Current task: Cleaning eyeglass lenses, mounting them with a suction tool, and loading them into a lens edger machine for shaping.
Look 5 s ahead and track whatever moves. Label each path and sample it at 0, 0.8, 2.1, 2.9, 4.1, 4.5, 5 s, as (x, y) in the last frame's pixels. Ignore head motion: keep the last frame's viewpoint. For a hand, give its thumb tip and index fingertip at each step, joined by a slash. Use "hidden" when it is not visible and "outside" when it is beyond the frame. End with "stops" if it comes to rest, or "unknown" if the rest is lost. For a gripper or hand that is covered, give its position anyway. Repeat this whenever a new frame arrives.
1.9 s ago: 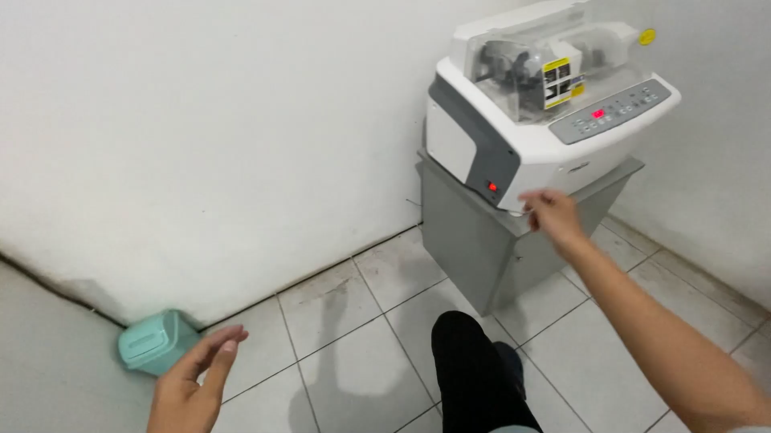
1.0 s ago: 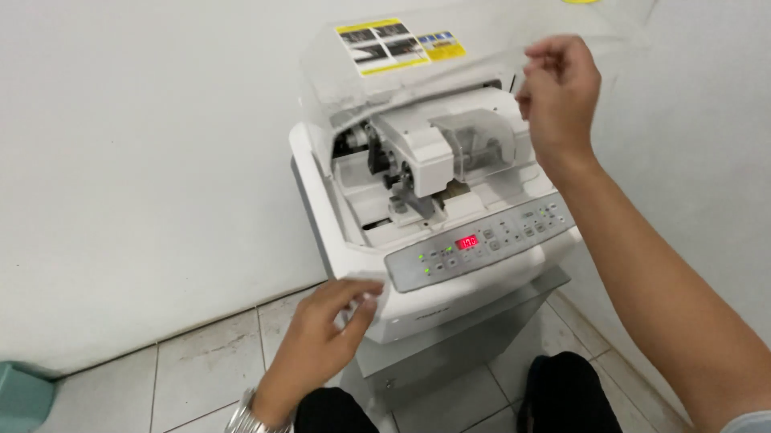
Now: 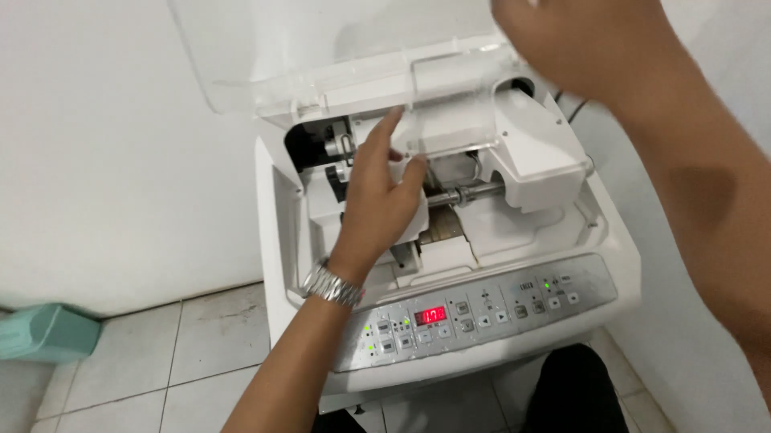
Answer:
eyeglass lens with grey suction block: hidden hidden (515, 290) (501, 270) (456, 238) stops
left hand: (420, 163)/(397, 112) (310, 277)/(318, 253) (436, 380)/(451, 353) (451, 357)/(459, 333) (324, 274)/(343, 273) stops

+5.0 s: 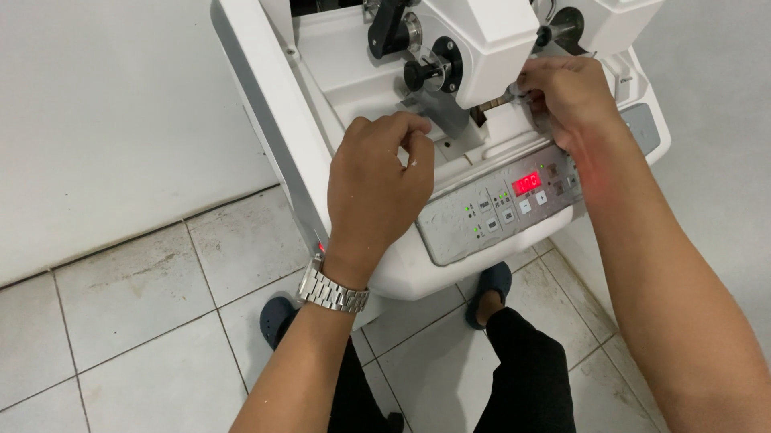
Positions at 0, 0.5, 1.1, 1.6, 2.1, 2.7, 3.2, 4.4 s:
eyeglass lens with grey suction block: (516, 91) (528, 79) (515, 89) (514, 90) (514, 90) (515, 89) (519, 89) (513, 89)
right hand: (523, 89)/(512, 74) (527, 81)/(528, 66) (519, 87)/(517, 64) (521, 84)/(520, 66) (519, 79)/(518, 69) stops

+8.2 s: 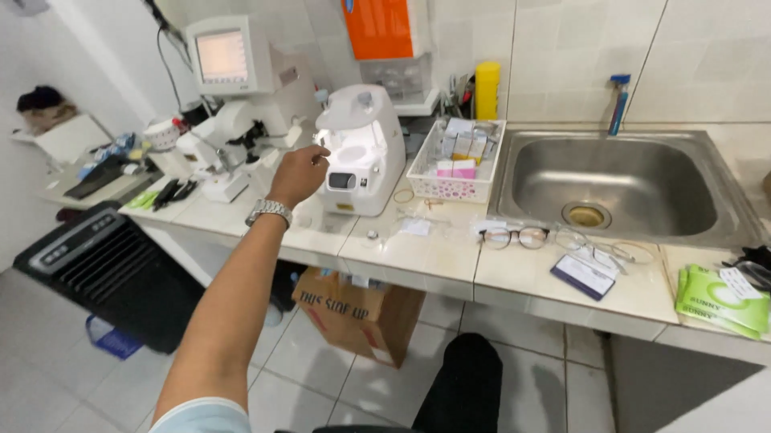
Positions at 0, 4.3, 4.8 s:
left hand: (324, 165)/(330, 158) outside/(353, 8) outside/(358, 13)

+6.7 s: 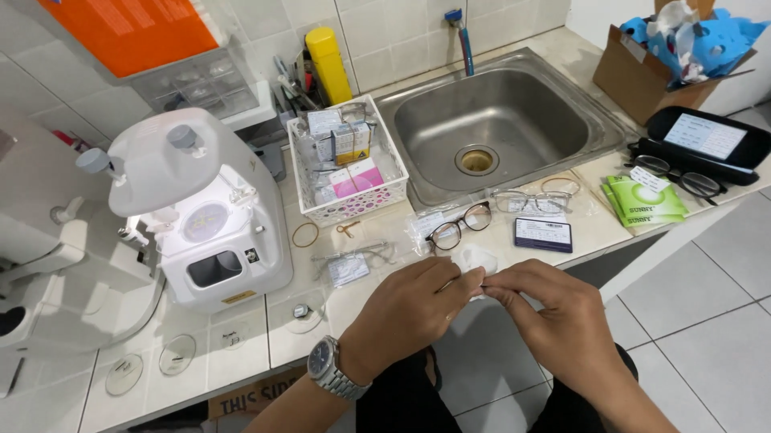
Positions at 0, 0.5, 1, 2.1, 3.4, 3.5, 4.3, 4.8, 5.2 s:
eyeglass lens with grey suction block: (484, 284) (487, 277) (459, 275) (430, 269) (373, 255) (345, 249) (348, 247) (338, 256) (341, 278)
white tissue: (479, 265) (476, 307) (475, 301) (440, 313) (374, 321) stops
clear eyeglass frame: (354, 255) (354, 255) (354, 255) (354, 255) (354, 255) (341, 256) (367, 266) (353, 273) (356, 288)
left hand: (472, 288)/(479, 274) (468, 291)/(470, 266) (462, 285)/(447, 271) (435, 275)/(425, 258) (334, 284)/(337, 271) (308, 291)/(313, 277) (311, 250)/(319, 232) (323, 268)/(328, 249) (325, 276)/(333, 261)
right hand: (491, 291)/(484, 283) (509, 282)/(507, 274) (482, 280)/(476, 258) (452, 279)/(442, 271) (380, 256)/(376, 252) (350, 251)/(349, 247) (358, 240)/(350, 243) (345, 250)/(319, 232) (347, 272)/(328, 254)

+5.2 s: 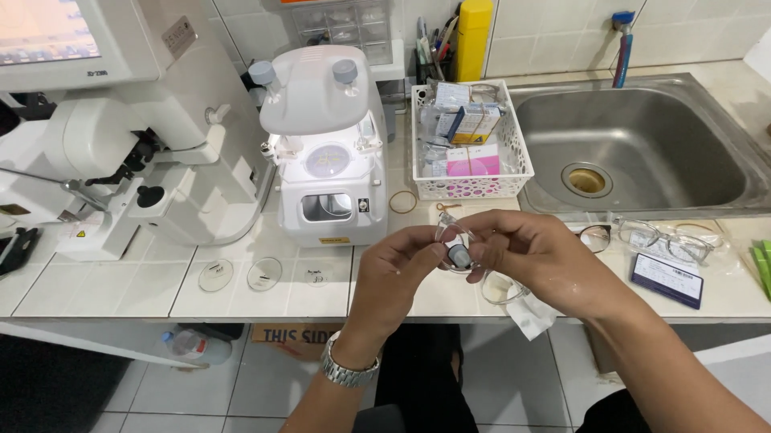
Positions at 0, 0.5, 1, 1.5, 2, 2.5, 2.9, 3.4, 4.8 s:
left hand: (443, 247)/(449, 234) (435, 245)/(442, 236) (437, 254)/(443, 243) (440, 266)/(442, 253) (453, 268)/(451, 276) (447, 265)/(446, 267) (438, 253)/(442, 261) (435, 250)/(441, 257) (442, 265)/(451, 254)
right hand: (473, 249)/(452, 226) (467, 270)/(456, 261) (467, 265)/(463, 271) (469, 265)/(459, 271) (448, 260)/(451, 267) (450, 245)/(448, 251) (456, 269)/(454, 265) (468, 266)/(453, 267) (478, 261)/(466, 232)

